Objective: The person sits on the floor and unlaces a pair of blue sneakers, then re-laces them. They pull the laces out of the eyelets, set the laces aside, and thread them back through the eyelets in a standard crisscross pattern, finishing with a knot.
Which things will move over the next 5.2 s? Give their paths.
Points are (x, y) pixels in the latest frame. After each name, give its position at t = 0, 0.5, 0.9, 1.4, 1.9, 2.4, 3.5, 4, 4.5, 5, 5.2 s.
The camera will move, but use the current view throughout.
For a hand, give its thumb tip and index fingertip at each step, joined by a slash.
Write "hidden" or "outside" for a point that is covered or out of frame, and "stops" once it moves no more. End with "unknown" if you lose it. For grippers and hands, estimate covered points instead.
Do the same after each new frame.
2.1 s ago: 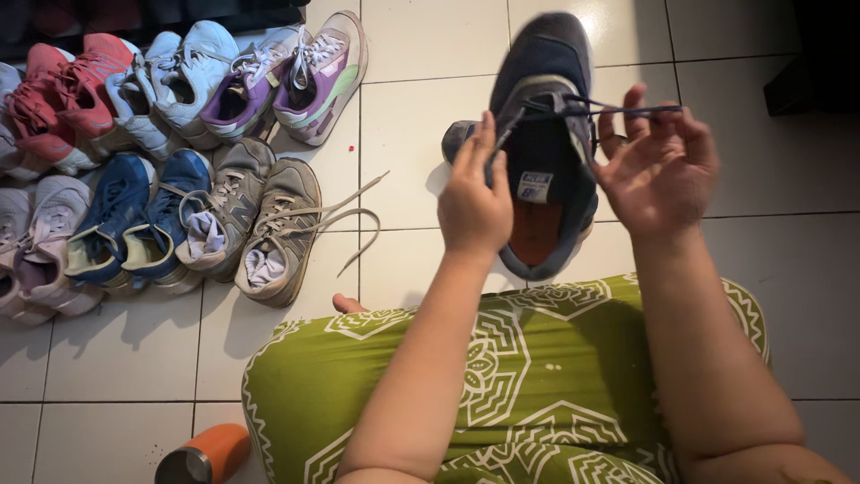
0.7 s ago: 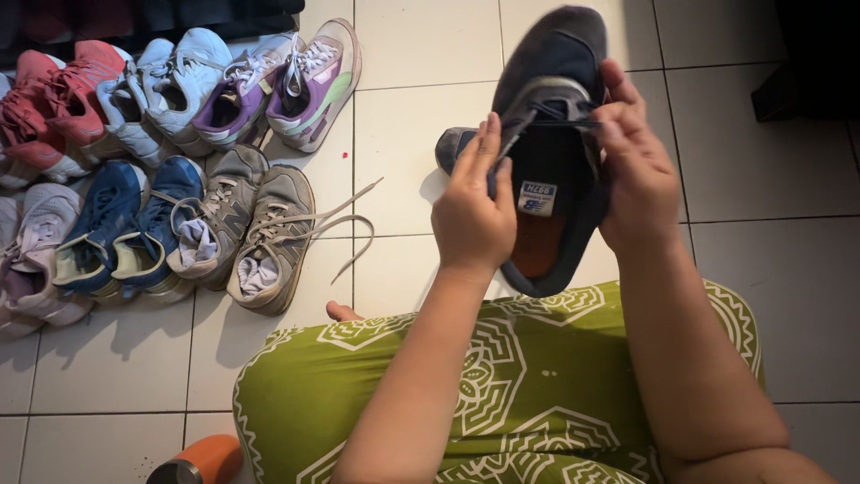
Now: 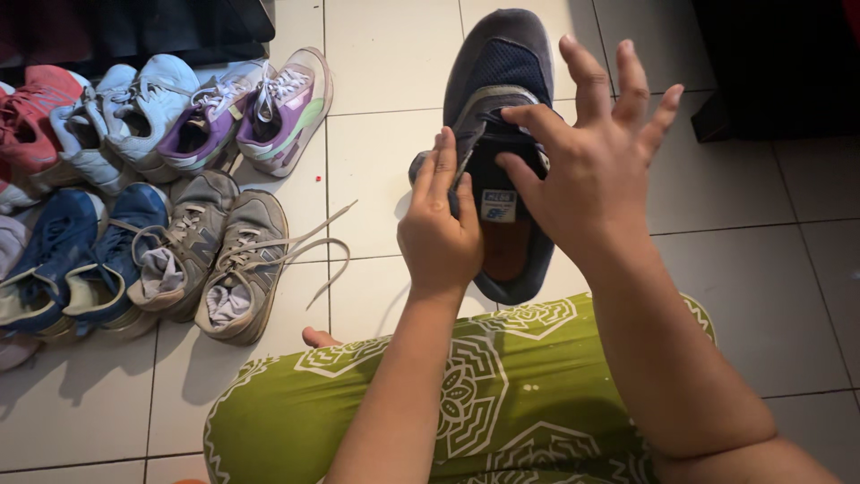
navy blue sneaker: (503, 155) (506, 158) (508, 160) (503, 155) (494, 164) (502, 166) (480, 152) (476, 151) (467, 174) stops
navy shoelace: (511, 125) (506, 123) (516, 121) (546, 114) (503, 127) (524, 121) (550, 131) (512, 114) (495, 140) stops
left hand: (463, 176)/(447, 125) (468, 180)/(449, 126) (468, 179)/(449, 128) (456, 171)/(442, 127) (466, 180)/(444, 135) (464, 175)/(445, 135) (438, 162)/(425, 134) (445, 164)/(407, 118) (456, 158)/(448, 142) (456, 149)/(448, 151) (454, 156)/(444, 157)
right hand: (504, 164)/(516, 130) (499, 147)/(521, 142) (497, 159)/(515, 148) (625, 111)/(601, 107) (498, 160)/(512, 147) (582, 125)/(548, 104) (639, 99)/(618, 98) (492, 190)/(559, 124) (506, 175)/(511, 163) (504, 182)/(508, 168) (505, 183)/(507, 171)

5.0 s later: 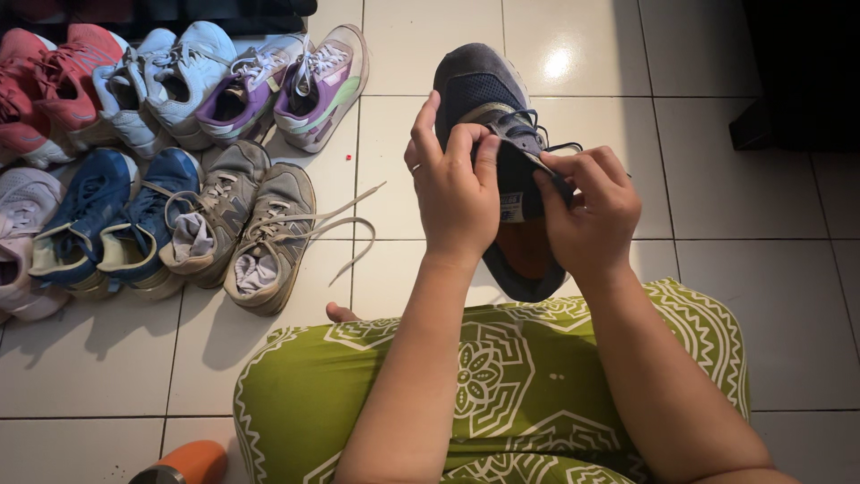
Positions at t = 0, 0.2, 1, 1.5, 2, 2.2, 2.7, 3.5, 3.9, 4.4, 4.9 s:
navy blue sneaker: (504, 167) (504, 169) (545, 144) (518, 160) (562, 139) (555, 150) (551, 158) (542, 165) (559, 157) (573, 155) (537, 174)
navy shoelace: (532, 132) (533, 132) (537, 117) (527, 122) (538, 120) (544, 130) (547, 125) (554, 125) (547, 124) (519, 123) (553, 133)
left hand: (495, 137)/(485, 138) (490, 144)/(479, 145) (515, 147)/(499, 130) (513, 142)/(507, 146) (498, 141)/(485, 151) (522, 157)/(507, 153) (501, 137)/(500, 147) (526, 158)/(519, 148) (499, 140)/(495, 143) (458, 154)/(452, 125) (536, 157)/(525, 159)
right hand: (539, 173)/(546, 158) (539, 174)/(544, 161) (598, 147)/(605, 139) (573, 162)/(577, 149) (623, 146)/(630, 142) (608, 150)/(619, 140) (616, 156)/(620, 142) (588, 166)/(598, 152) (626, 152)/(632, 151) (631, 158)/(640, 147) (586, 177)/(594, 165)

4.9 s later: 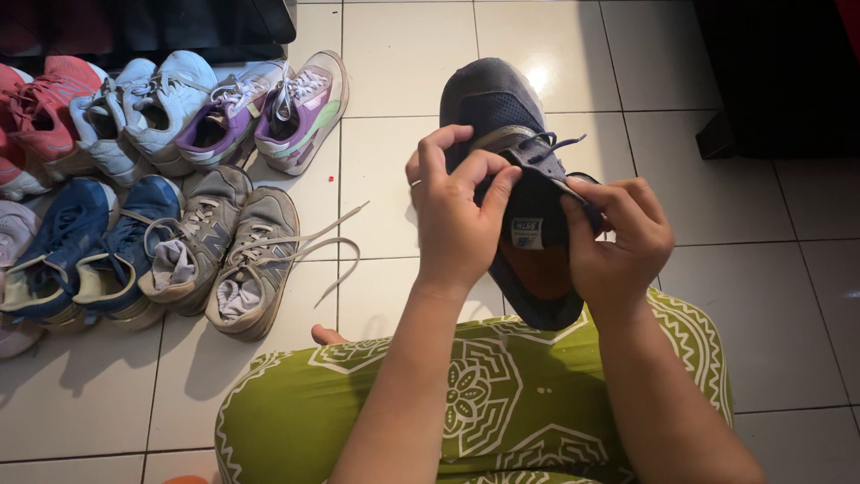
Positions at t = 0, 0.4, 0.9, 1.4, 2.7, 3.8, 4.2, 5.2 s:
navy blue sneaker: (517, 191) (541, 174) (569, 160) (530, 186) (528, 186) (523, 176) (533, 174) (528, 184)
navy shoelace: (531, 151) (513, 148) (496, 149) (574, 159) (577, 158) (597, 146) (578, 163) (576, 189)
left hand: (516, 175)/(505, 176) (450, 148)/(468, 153) (507, 176)/(426, 122) (496, 199)/(474, 132) (510, 183)/(495, 141) (487, 172)/(477, 133) (488, 191)/(491, 131) (487, 197)/(490, 139)
right hand: (565, 193)/(572, 182) (606, 175)/(612, 173) (634, 166)/(638, 174) (552, 181)/(568, 139) (556, 150)/(568, 145) (648, 141)/(620, 160) (579, 152)/(584, 161) (571, 154)/(564, 170)

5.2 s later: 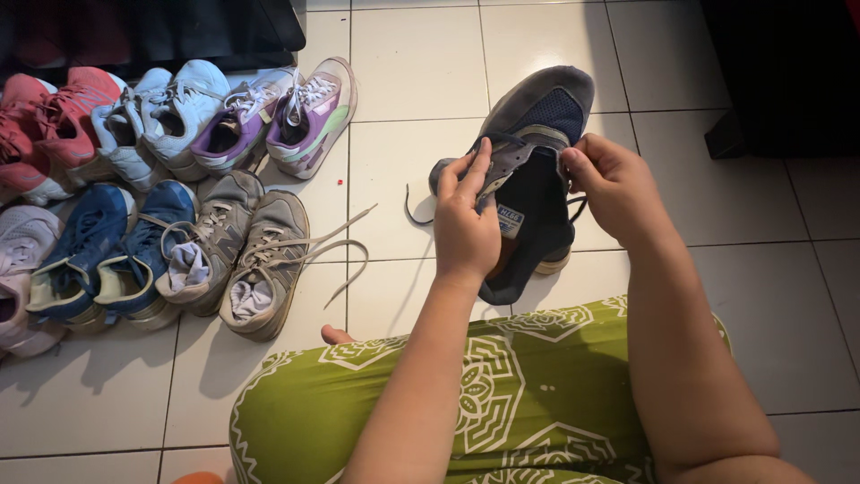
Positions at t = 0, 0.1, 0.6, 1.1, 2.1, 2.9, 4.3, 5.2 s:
navy blue sneaker: (528, 183) (528, 181) (518, 175) (521, 179) (529, 164) (526, 172) (525, 161) (522, 165)
navy shoelace: (575, 188) (576, 191) (588, 188) (574, 169) (585, 183) (571, 204) (595, 139) (573, 167)
left hand: (488, 196)/(490, 140) (486, 191)/(487, 140) (475, 188)/(469, 139) (479, 184)/(474, 141) (477, 183)/(471, 130) (478, 191)/(471, 132) (469, 175)/(469, 138) (469, 178)/(463, 135)
right hand: (570, 153)/(564, 170) (573, 144)/(565, 165) (604, 142)/(583, 166) (591, 147)/(588, 169) (598, 139)/(589, 145) (564, 154)/(574, 157) (643, 148)/(630, 162) (595, 146)/(573, 142)

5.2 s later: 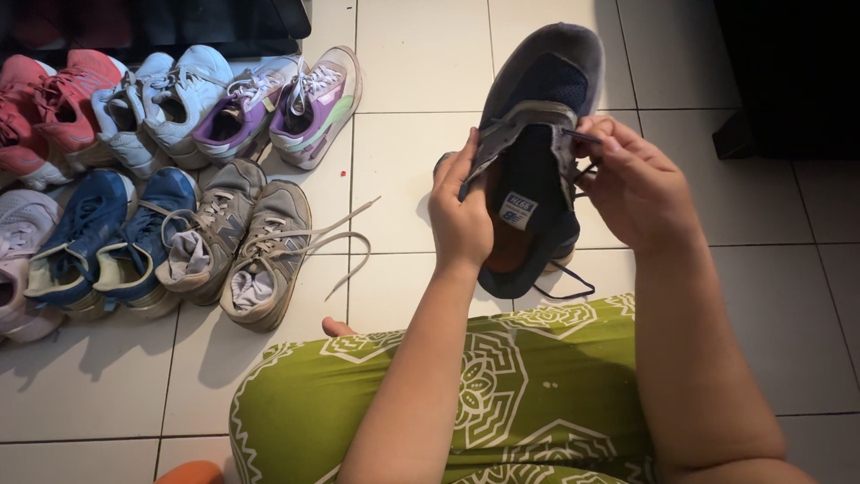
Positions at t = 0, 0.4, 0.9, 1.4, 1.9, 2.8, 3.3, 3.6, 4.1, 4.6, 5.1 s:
navy blue sneaker: (535, 161) (530, 157) (530, 166) (530, 170) (525, 185) (427, 200) (447, 222) (445, 224) (442, 225) (451, 234) (450, 229)
navy blue sneaker: (562, 253) (562, 253) (562, 253) (562, 253) (562, 253) (562, 253) (562, 253) (562, 253) (521, 201) (539, 199) (541, 203)
navy shoelace: hidden (596, 183) (566, 191) (584, 167) (599, 202) (603, 220) (575, 222) (535, 296) stops
left hand: (480, 172)/(476, 128) (476, 169)/(473, 129) (481, 175)/(476, 128) (480, 174)/(479, 132) (480, 193)/(489, 145) (398, 195)/(388, 178) (427, 227)/(415, 172) (439, 244)/(443, 214) (438, 192)/(436, 179) (433, 189)/(430, 181) (452, 242)/(455, 245)
right hand: (612, 143)/(589, 139) (654, 151)/(637, 161) (594, 138)/(588, 155) (615, 150)/(604, 169) (643, 135)/(631, 147) (543, 243)/(537, 223) (579, 232)/(594, 222) (549, 221)/(560, 190) (531, 188)/(535, 175) (564, 162)/(567, 156) (541, 205)/(530, 204)

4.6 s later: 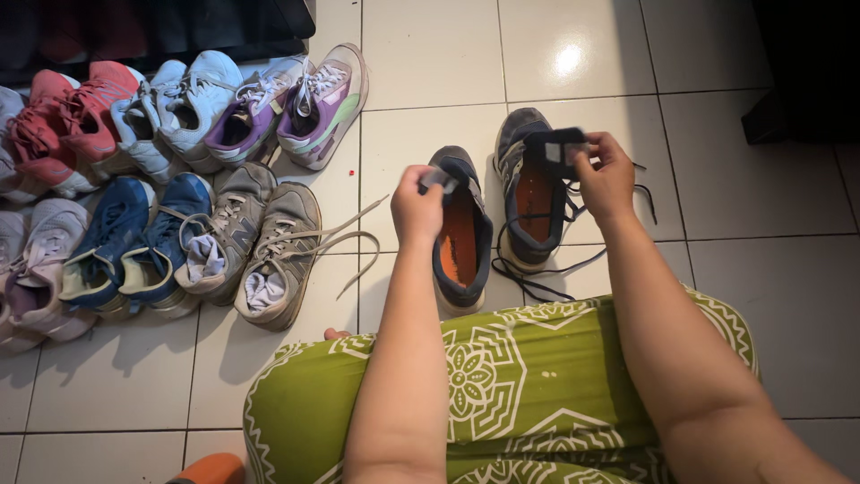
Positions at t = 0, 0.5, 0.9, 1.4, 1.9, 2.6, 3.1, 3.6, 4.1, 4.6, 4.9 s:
navy blue sneaker: (457, 226) (458, 223) (457, 224) (455, 223) (453, 220) (447, 209) stops
navy blue sneaker: (531, 186) (532, 189) (528, 197) (526, 199) (525, 205) (528, 205) (527, 204) (517, 201) (546, 138) (535, 142) (477, 135)
left hand: (438, 182)/(434, 175) (460, 234)/(464, 238) (463, 233)/(465, 219) (472, 233)/(469, 225) (497, 219)/(506, 192) (517, 217)/(498, 177) (521, 221)/(505, 182) (495, 208)/(508, 179) (519, 185)/(508, 153) (503, 177)/(471, 123) (453, 162)/(413, 129)
right hand: (571, 148)/(574, 142) (549, 193)/(538, 193) (538, 202)/(528, 181) (540, 206)/(522, 182) (525, 212)/(525, 195) (541, 197)/(532, 184) (556, 213)/(557, 170) (543, 208)/(544, 164) (564, 182)/(575, 128) (531, 196)/(544, 147) (608, 176)/(622, 167)

